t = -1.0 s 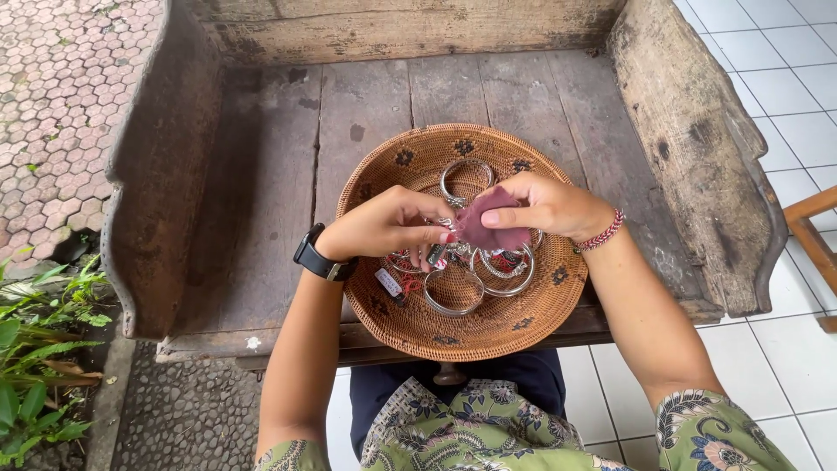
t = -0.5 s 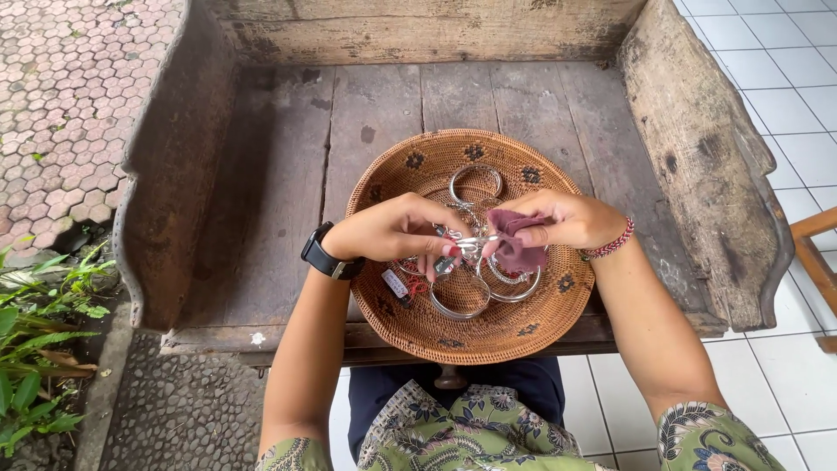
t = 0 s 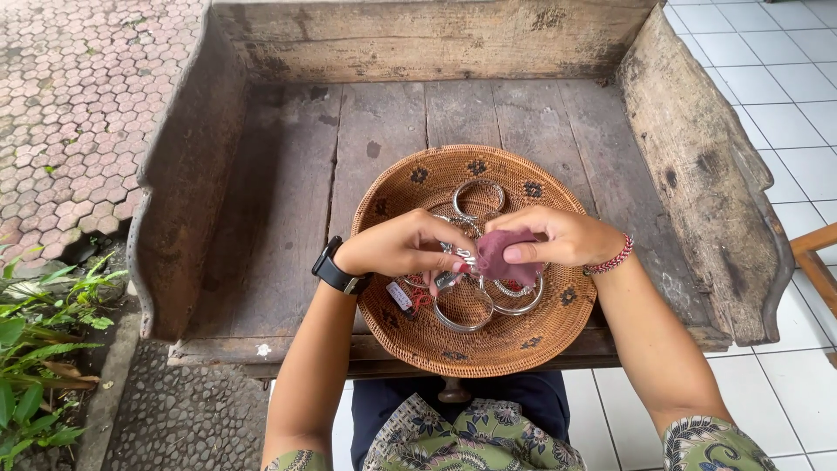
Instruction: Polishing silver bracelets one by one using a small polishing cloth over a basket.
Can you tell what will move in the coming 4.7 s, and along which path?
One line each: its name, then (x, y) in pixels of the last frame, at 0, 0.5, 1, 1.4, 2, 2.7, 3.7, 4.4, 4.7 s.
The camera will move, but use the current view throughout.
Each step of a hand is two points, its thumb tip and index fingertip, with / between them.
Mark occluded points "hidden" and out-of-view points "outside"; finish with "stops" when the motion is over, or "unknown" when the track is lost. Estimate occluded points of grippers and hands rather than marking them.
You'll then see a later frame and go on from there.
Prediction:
maroon polishing cloth: (507, 258) (500, 258) (499, 260) (503, 257) (502, 239) (506, 204) (509, 215) (503, 223) (500, 236)
ornate silver bracelet: (463, 256) (459, 252) (460, 251) (459, 242) (464, 230) (473, 194) (475, 214) (470, 222) (471, 235)
left hand: (462, 266)/(486, 264) (464, 264)/(487, 260) (466, 260)/(493, 253) (462, 250)/(484, 229) (443, 285)/(457, 271) (448, 252)/(448, 231) (469, 222)/(481, 215) (467, 233)/(479, 232) (471, 251)/(478, 251)
right hand: (504, 252)/(487, 270) (496, 254)/(489, 273) (491, 251)/(501, 276) (496, 253)/(487, 274) (499, 239)/(481, 244) (500, 195)/(489, 215) (496, 206)/(486, 222) (500, 220)/(480, 221) (489, 235)/(487, 239)

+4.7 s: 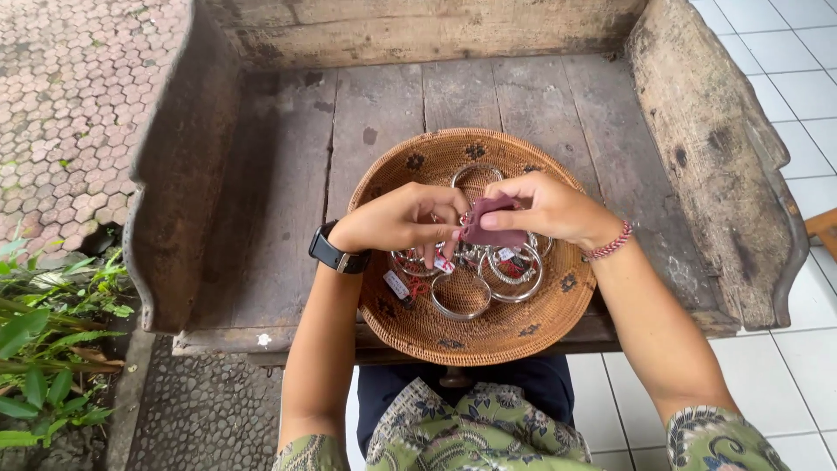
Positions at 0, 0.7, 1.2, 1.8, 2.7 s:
maroon polishing cloth: (494, 222) (491, 193) (495, 183) (485, 201) (492, 192)
ornate silver bracelet: (463, 222) (462, 204) (464, 194) (467, 180) (468, 183)
left hand: (462, 240)/(470, 239) (465, 217)/(471, 214) (463, 204)/(469, 203) (466, 218)/(467, 230) (470, 228)/(463, 243)
right hand: (483, 221)/(481, 226) (483, 197)/(480, 203) (489, 192)/(477, 150) (477, 209)/(477, 137) (494, 192)/(474, 139)

